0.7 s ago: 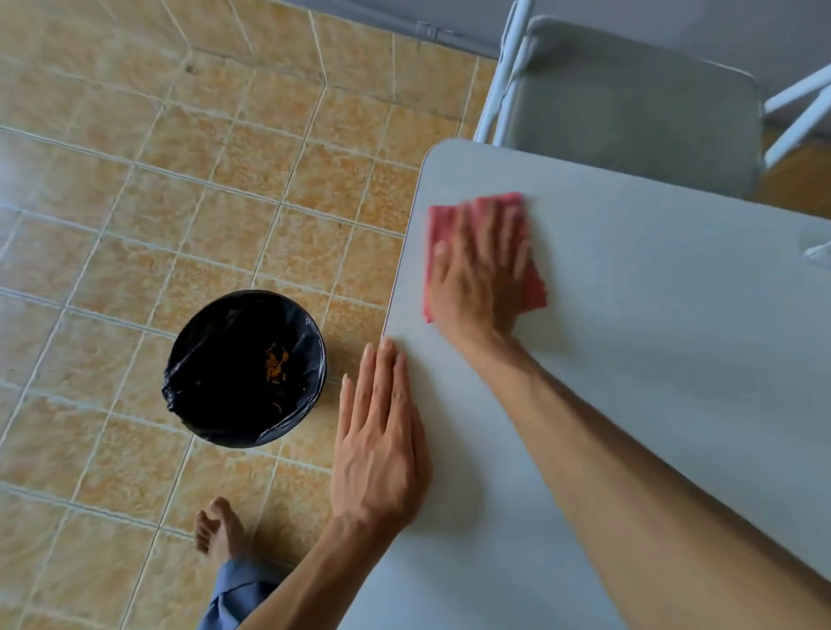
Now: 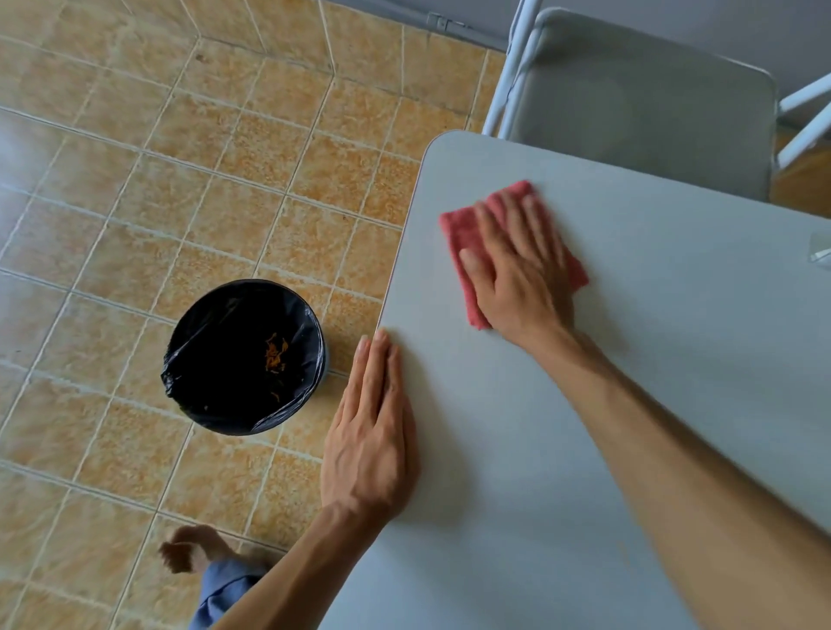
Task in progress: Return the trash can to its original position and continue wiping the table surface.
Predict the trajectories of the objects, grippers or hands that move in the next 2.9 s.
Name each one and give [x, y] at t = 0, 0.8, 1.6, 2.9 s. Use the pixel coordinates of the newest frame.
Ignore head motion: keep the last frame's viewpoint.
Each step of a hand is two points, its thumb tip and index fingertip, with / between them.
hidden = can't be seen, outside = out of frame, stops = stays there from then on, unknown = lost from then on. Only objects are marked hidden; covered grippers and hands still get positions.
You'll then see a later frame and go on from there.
pink cleaning cloth: [510, 253] [565, 408] [471, 434] [527, 484]
left hand: [399, 399]/[383, 347] [388, 405]/[376, 356] [325, 510]/[321, 461] [436, 565]/[433, 497]
right hand: [473, 250]/[491, 207] [536, 384]/[567, 352] [432, 419]/[466, 376] [523, 506]/[495, 446]

